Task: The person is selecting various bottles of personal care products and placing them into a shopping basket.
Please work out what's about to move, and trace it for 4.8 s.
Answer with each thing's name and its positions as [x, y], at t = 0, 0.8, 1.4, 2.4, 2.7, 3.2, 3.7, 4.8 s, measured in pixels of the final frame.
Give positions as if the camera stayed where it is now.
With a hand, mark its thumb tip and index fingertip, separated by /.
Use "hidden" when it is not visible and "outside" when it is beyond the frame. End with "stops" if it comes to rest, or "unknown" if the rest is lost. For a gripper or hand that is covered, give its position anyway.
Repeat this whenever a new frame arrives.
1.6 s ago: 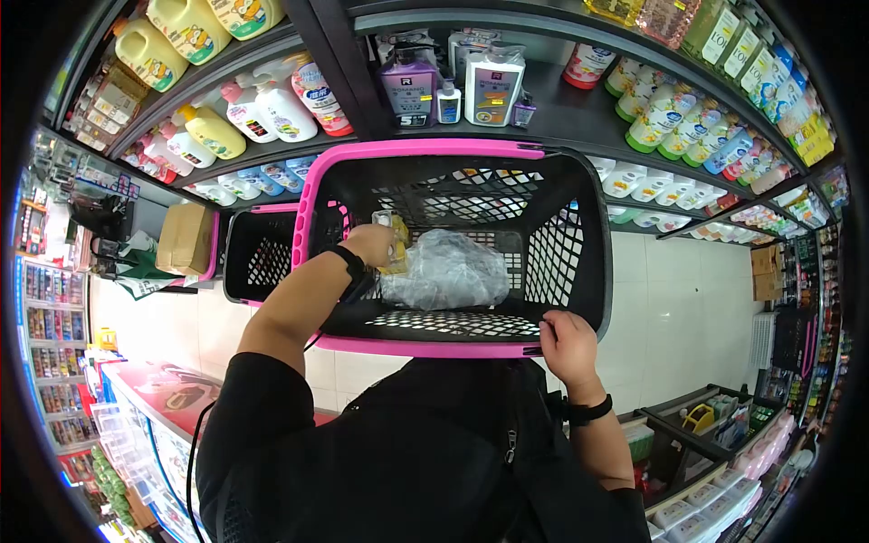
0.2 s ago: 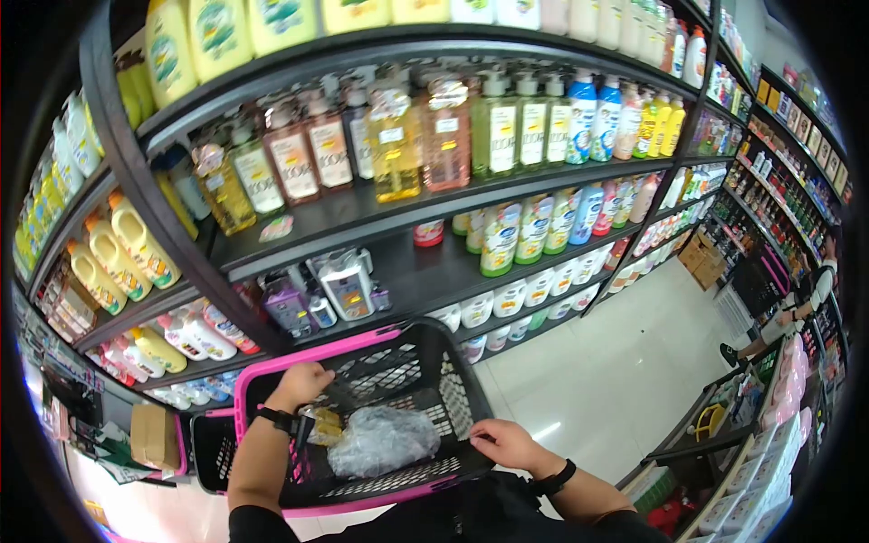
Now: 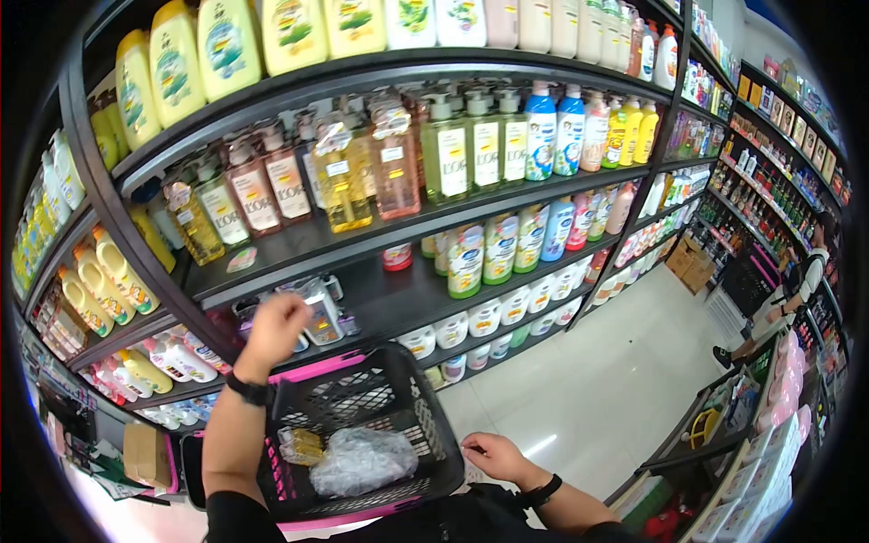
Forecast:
yellow clear pump bottle: [342, 181] [335, 182] [424, 414] [334, 474] [321, 469] [310, 462] [308, 460] [301, 455]
left hand: [309, 312]/[303, 313] [352, 197]/[336, 186] [434, 427]/[437, 411] [298, 480]/[295, 451] [314, 474]/[317, 455] [302, 477]/[301, 462] [294, 465]/[296, 460] [333, 387]/[327, 373]
right hand: [466, 453]/[465, 446] [572, 496]/[573, 505] [455, 421]/[440, 400] [348, 490]/[340, 460] [384, 491]/[375, 467] [410, 479]/[410, 472] [408, 477]/[407, 476] [477, 442]/[479, 436]

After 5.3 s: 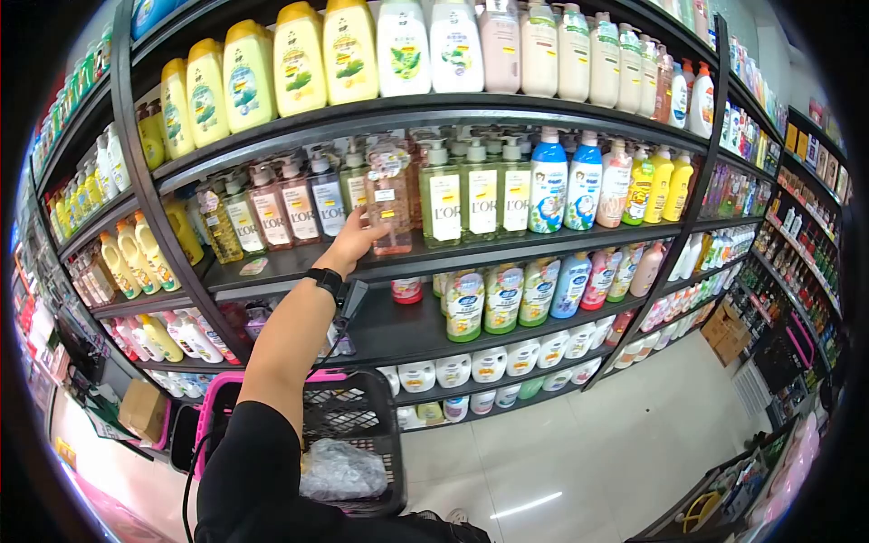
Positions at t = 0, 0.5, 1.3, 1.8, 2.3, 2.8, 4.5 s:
pink clear pump bottle: hidden hidden [308, 451] [288, 470] [270, 468] [276, 469] hidden

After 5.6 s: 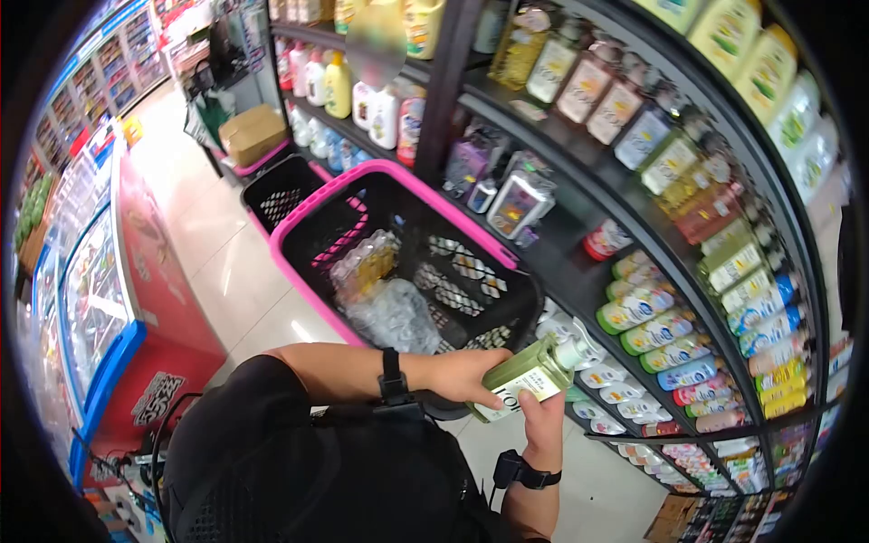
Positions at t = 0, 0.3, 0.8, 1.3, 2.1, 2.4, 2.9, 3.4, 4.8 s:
green L'OR pump bottle: [527, 379] [450, 321] [394, 318] [374, 298] [344, 287] [341, 286] [337, 290] stops
green L'OR pump bottle: [735, 269] [735, 269] [735, 269] [735, 269] [735, 269] [735, 269] [735, 269] [735, 269] [694, 357]
left hand: [499, 406]/[510, 364] [435, 339]/[456, 285] [378, 316]/[395, 302] [370, 307]/[390, 305] [326, 290]/[335, 291] [329, 291]/[328, 287] [337, 290]/[336, 283] [421, 265]/[422, 261] [680, 381]/[685, 342]
right hand: [523, 393]/[543, 358] [441, 358]/[468, 330] [392, 347]/[416, 322] [410, 366]/[430, 348] [421, 365]/[436, 356] [421, 365]/[435, 357] [421, 363]/[433, 360] [465, 389]/[471, 382] [638, 438]/[649, 423]

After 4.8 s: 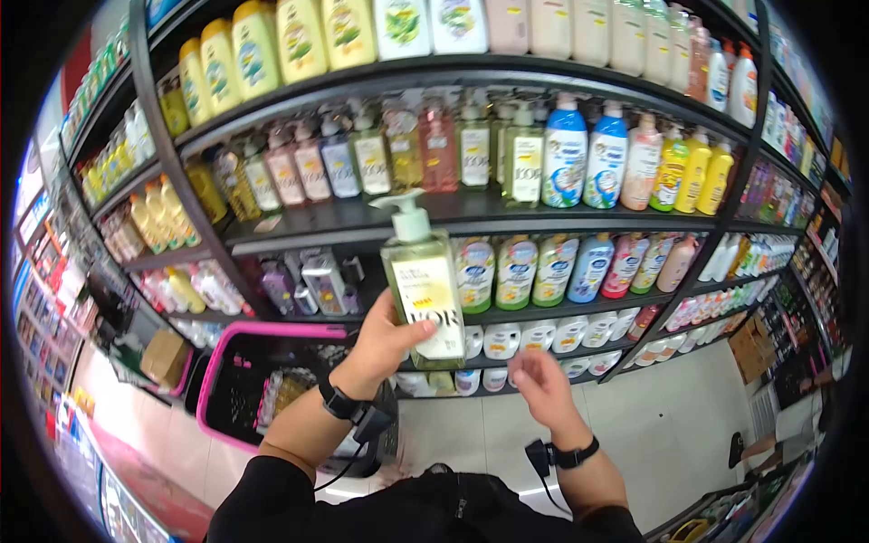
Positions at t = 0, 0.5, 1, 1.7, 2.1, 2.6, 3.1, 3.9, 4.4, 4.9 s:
green L'OR pump bottle: [425, 292] [395, 387] [295, 398] [291, 410] [302, 387] [307, 392] [310, 393] hidden hidden hidden
left hand: [435, 320]/[427, 285] [378, 403]/[357, 344] [258, 389]/[257, 367] [275, 395]/[282, 387] [292, 381]/[294, 375] [292, 382]/[294, 377] [293, 386]/[296, 376] [309, 337]/[307, 329] [491, 196]/[478, 179] [530, 174]/[511, 158]
right hand: [513, 383]/[516, 362] [387, 399]/[388, 363] [288, 417]/[293, 382] [297, 438]/[307, 419] [308, 455]/[318, 439] [327, 449]/[332, 437] [326, 445]/[334, 438] [412, 442]/[411, 432] [567, 442]/[567, 438] [609, 453]/[606, 450]

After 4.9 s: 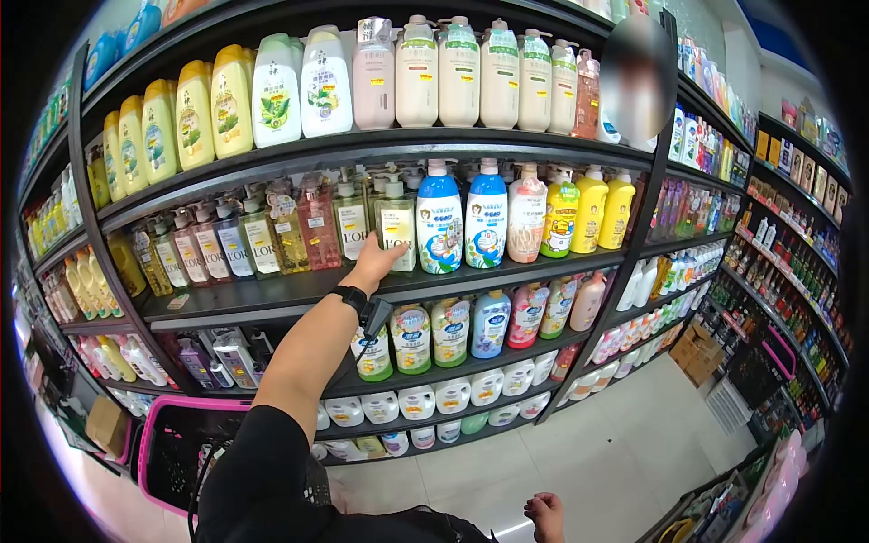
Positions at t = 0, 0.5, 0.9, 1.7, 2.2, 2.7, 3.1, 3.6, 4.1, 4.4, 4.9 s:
green L'OR pump bottle: [395, 228] [380, 275] [387, 441] [279, 467] [198, 477] [210, 479] [224, 470] stops
left hand: [405, 245]/[389, 230] [385, 297]/[381, 279] [390, 468]/[390, 438] [282, 500]/[272, 463] [181, 483]/[177, 457] [204, 473]/[209, 464] [225, 470]/[230, 462] [223, 473]/[230, 467] [219, 465]/[224, 462] [221, 465]/[224, 462] [220, 451]/[218, 443]
right hand: [535, 499]/[533, 496] [500, 480]/[500, 477] [395, 436]/[395, 396] [273, 481]/[276, 446] [209, 492]/[212, 467] [225, 495]/[224, 473] [245, 509]/[244, 495] [256, 507]/[255, 496] [258, 504]/[256, 497] [257, 503]/[255, 496] [260, 508]/[261, 503]

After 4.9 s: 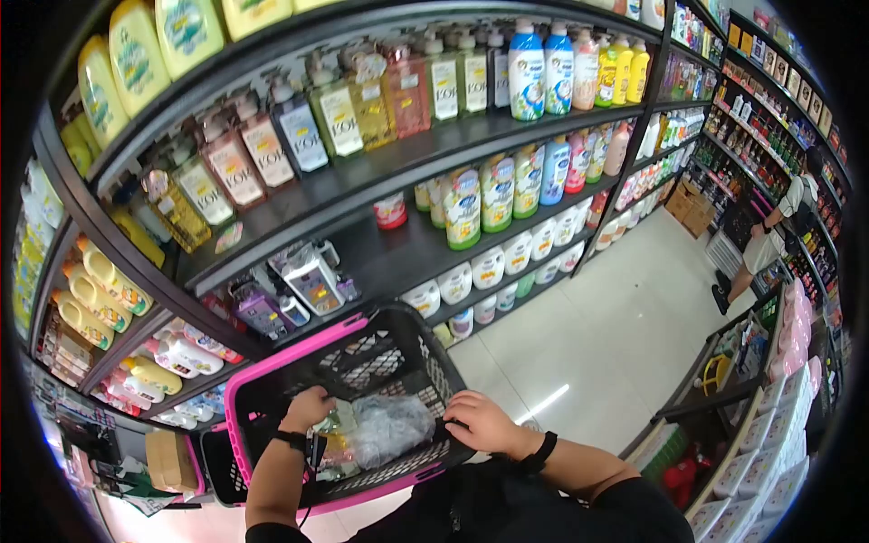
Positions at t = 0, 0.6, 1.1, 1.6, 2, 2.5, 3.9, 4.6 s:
blue and white Doraemon bottle: [527, 75] [527, 75] [527, 75] [525, 71] [526, 69] [533, 70] [537, 366] [346, 423]
left hand: [333, 403]/[323, 394] [531, 267]/[520, 263] [536, 119]/[502, 100] [536, 99]/[502, 81] [538, 80]/[511, 73] [543, 82]/[518, 74] [558, 396]/[514, 390] [444, 445]/[422, 457]
right hand: [452, 427]/[451, 420] [616, 405]/[617, 408] unknown

